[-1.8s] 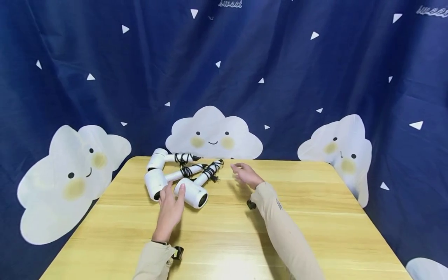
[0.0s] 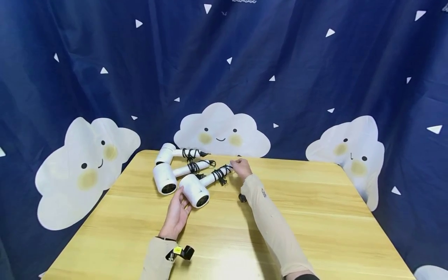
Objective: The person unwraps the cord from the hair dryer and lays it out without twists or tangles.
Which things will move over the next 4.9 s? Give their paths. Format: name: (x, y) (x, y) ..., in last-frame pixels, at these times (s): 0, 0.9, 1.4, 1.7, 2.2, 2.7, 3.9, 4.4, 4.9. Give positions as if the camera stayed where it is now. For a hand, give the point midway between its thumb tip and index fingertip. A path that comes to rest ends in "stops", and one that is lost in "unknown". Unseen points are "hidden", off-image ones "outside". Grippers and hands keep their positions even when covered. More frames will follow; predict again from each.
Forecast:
white hair dryer with black cord: (204, 184) (203, 185) (209, 184) (212, 184) (220, 181) (226, 179) (228, 174) stops
left hand: (180, 186) (182, 186) (187, 184) (190, 183) (197, 177) (205, 173) (215, 174) (216, 177) (215, 179)
right hand: (231, 162) (234, 165) (241, 168) (245, 170) (255, 172) (261, 173) stops

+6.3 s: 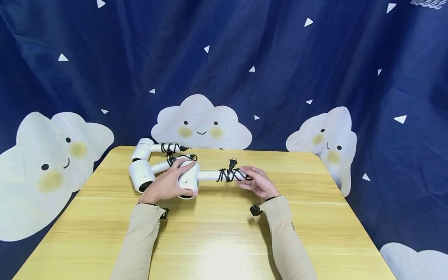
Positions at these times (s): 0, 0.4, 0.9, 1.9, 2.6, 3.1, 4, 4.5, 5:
left hand: (194, 179) (194, 179) (194, 180) (195, 176) (194, 175) (192, 175) (189, 173) stops
right hand: (239, 169) (232, 170) (231, 168) (234, 169) (232, 174) (234, 181) (232, 181) (231, 184) (229, 188)

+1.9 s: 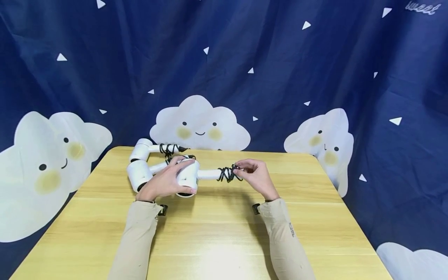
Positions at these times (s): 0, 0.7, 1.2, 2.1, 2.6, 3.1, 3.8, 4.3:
left hand: (194, 176) (193, 175) (191, 175) (187, 174) (185, 173) (185, 173) (188, 175) (190, 175)
right hand: (233, 169) (231, 175) (232, 181) (231, 181) (229, 184) (228, 189) (236, 186) (241, 180)

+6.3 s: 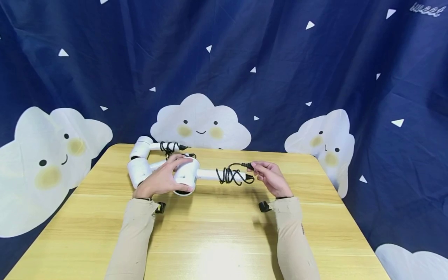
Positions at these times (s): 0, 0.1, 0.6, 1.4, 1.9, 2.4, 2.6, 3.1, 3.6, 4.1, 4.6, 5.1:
right hand: (250, 165) (250, 165) (247, 169) (249, 178) (249, 177) (247, 184) (248, 183) (249, 180) (250, 173) (253, 164) (256, 159) (256, 158)

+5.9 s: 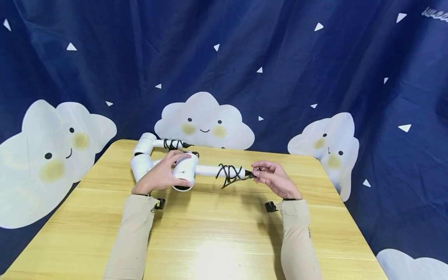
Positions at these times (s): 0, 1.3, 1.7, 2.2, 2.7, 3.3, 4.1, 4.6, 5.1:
right hand: (252, 171) (250, 179) (250, 179) (254, 174) (255, 169) (257, 161) (250, 168) (246, 178) (245, 185)

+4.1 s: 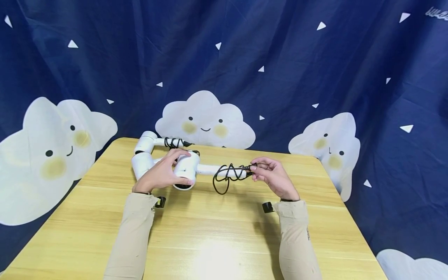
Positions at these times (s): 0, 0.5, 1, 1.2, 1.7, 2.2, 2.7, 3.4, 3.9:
right hand: (251, 167) (246, 178) (245, 185) (246, 187) (248, 185) (254, 174) (258, 164) (257, 157) (251, 164)

